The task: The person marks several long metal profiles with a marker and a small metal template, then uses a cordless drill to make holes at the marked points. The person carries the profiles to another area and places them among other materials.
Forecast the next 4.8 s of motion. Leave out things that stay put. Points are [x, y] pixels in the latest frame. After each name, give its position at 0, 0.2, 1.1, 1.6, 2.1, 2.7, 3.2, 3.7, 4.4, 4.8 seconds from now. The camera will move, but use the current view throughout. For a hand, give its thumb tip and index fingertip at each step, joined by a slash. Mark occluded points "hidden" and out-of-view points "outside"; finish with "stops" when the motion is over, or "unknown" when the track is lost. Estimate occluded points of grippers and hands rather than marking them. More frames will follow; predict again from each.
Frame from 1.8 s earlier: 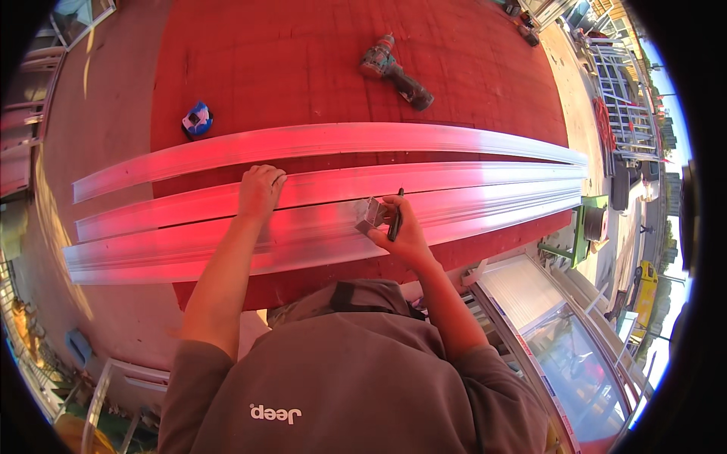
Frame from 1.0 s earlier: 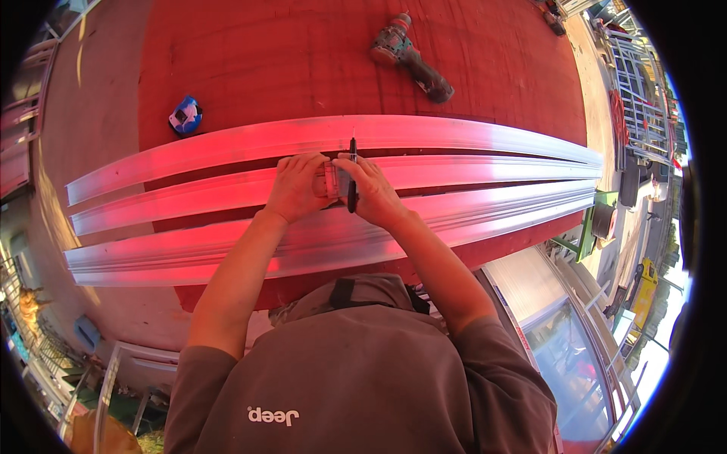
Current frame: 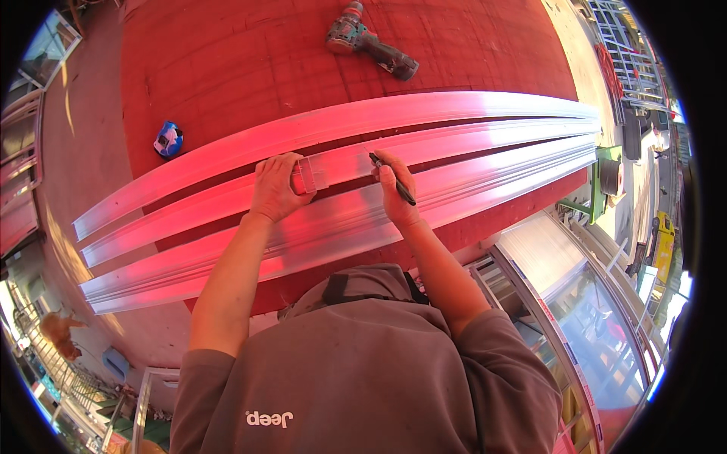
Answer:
black marker pen: [393, 179] [385, 180] [363, 194] [362, 194] [369, 188] [367, 178] [356, 180] [356, 180] [364, 177] [362, 157]
long aluminium profile: [337, 165] [336, 165] [335, 163] [334, 163] [334, 164] [331, 164] [309, 177] stops
right hand: [383, 165]/[376, 151] [373, 166]/[363, 157] [341, 193]/[337, 187] [341, 192]/[337, 187] [346, 183]/[344, 178] [347, 177]/[345, 174] [338, 183]/[338, 178] [339, 182]/[340, 178] [347, 176]/[345, 174] [352, 156]/[350, 159]

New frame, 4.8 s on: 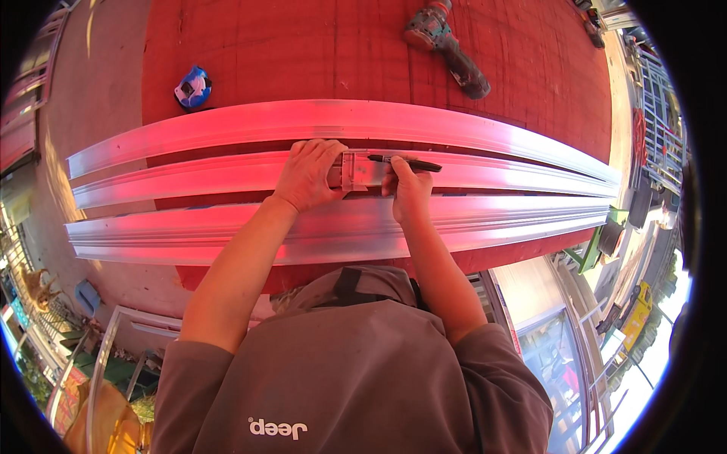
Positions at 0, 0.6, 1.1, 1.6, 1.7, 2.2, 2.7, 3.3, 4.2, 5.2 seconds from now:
black marker pen: [406, 162] [396, 161] [395, 161] [395, 161] [395, 161] [390, 161] [391, 162] [391, 161] [397, 245] [394, 260]
small metal template: [352, 171] [352, 171] [352, 171] [352, 171] [352, 172] [291, 157] [294, 154] [294, 153] [296, 194] [285, 253]
long aluminium profile: [344, 169] [340, 168] [339, 167] [338, 167] [338, 167] [327, 166] stops
long aluminium profile: [341, 245] [341, 245] [341, 245] [341, 245] [341, 245] [341, 245] [341, 245] [341, 245] [345, 235] [326, 234]
left hand: [345, 185]/[344, 147] [345, 184]/[344, 147] [347, 186]/[345, 147] [347, 185]/[345, 147] [347, 185]/[345, 148] [308, 171]/[285, 134] [308, 168]/[281, 132] [310, 166]/[281, 130] [309, 208]/[286, 173] [286, 263]/[278, 238]
right hand: [395, 158]/[392, 160] [383, 155]/[379, 156] [383, 155]/[378, 155] [383, 155]/[378, 154] [382, 156]/[378, 155] [378, 157]/[375, 156] [379, 158]/[378, 154] [378, 158]/[377, 155] [383, 248]/[386, 236] [382, 259]/[387, 250]

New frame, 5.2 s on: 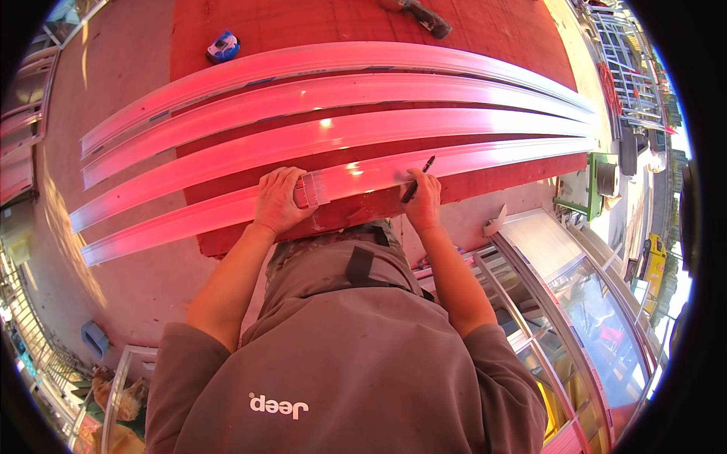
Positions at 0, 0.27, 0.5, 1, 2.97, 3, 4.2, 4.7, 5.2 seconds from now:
black marker pen: [417, 180] [399, 184] [381, 185] [364, 202] [353, 194] [353, 194] [355, 193] [365, 177] [351, 176]
long aluminium profile: [345, 180] [344, 180] [342, 181] [338, 180] [325, 183] stops
right hand: [406, 184]/[409, 171] [386, 186]/[392, 167] [369, 182]/[370, 167] [345, 194]/[342, 188] [340, 193]/[339, 191] [340, 193]/[338, 191] [339, 192]/[339, 189] [356, 170]/[355, 172] [341, 172]/[339, 175]

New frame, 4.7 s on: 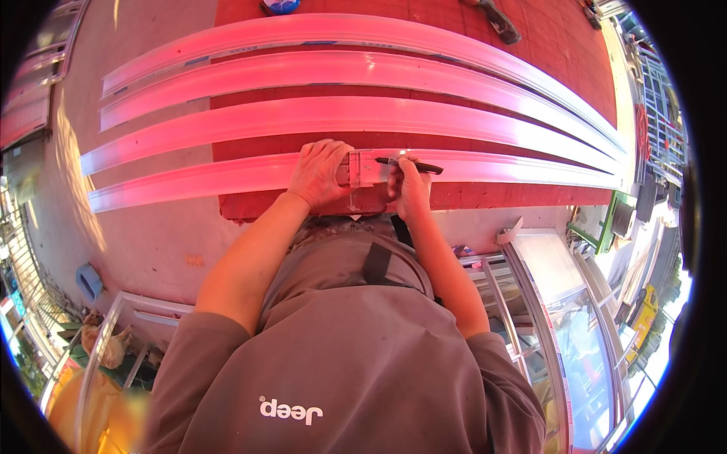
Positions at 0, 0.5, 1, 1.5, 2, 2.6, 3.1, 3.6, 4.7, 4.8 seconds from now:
black marker pen: [410, 165] [396, 161] [396, 160] [396, 160] [389, 162] [417, 161] [408, 166] [361, 108] [433, 132] [431, 135]
small metal template: [358, 169] [358, 171] [359, 170] [360, 170] [293, 157] [312, 165] [373, 171] [337, 119] stops
left hand: [355, 184]/[350, 148] [352, 183]/[350, 148] [353, 183]/[351, 148] [354, 183]/[351, 147] [308, 171]/[286, 137] [317, 177]/[304, 142] [355, 170]/[363, 134] [332, 141]/[333, 96] [338, 138]/[337, 100] [339, 138]/[338, 100]
right hand: [402, 156]/[400, 158] [387, 154]/[382, 157] [386, 154]/[382, 156] [384, 155]/[380, 154] [377, 158]/[374, 159] [404, 151]/[395, 147] [389, 170]/[379, 160] [361, 132]/[350, 100] [417, 133]/[422, 120] [416, 134]/[420, 122]

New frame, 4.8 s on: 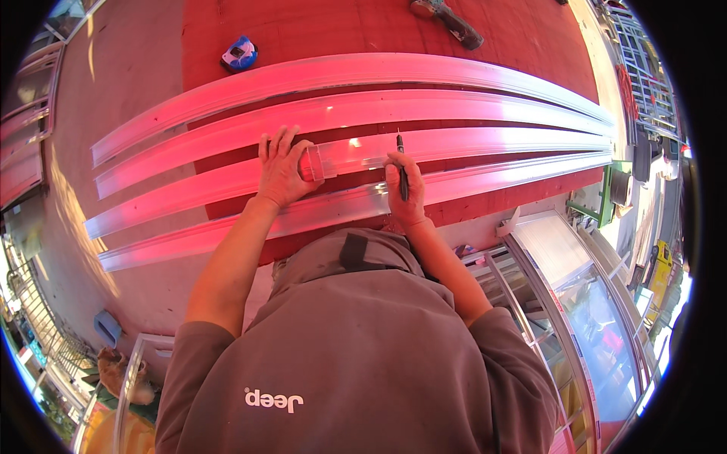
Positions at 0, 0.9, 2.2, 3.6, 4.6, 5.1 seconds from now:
black marker pen: [402, 166] [387, 173] [368, 149] [375, 176] [364, 155] [363, 156]
long aluminium profile: [342, 155] [343, 155] [339, 158] [341, 156] [330, 163] [329, 164]
right hand: [388, 168]/[390, 155] [373, 166]/[377, 152] [349, 143]/[344, 141] [356, 173]/[352, 173] [348, 154]/[348, 152] [349, 155]/[347, 152]

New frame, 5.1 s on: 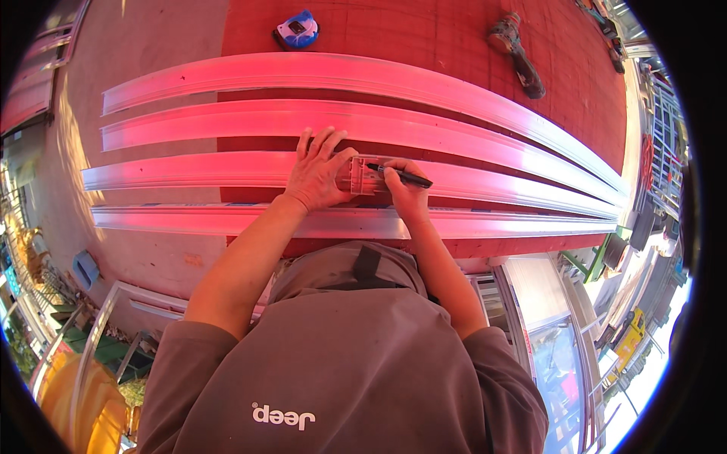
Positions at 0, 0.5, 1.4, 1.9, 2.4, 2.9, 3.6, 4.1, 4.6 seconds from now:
black marker pen: [400, 175] [400, 175] [401, 187] [397, 184] [397, 185] [397, 184] [412, 188] stops
right hand: [386, 170]/[385, 166] [387, 169]/[386, 166] [396, 179]/[392, 180] [391, 176]/[386, 178] [390, 177]/[385, 180] [390, 176]/[385, 179] [408, 179]/[401, 179] [395, 183]/[389, 181] [398, 181]/[391, 179]

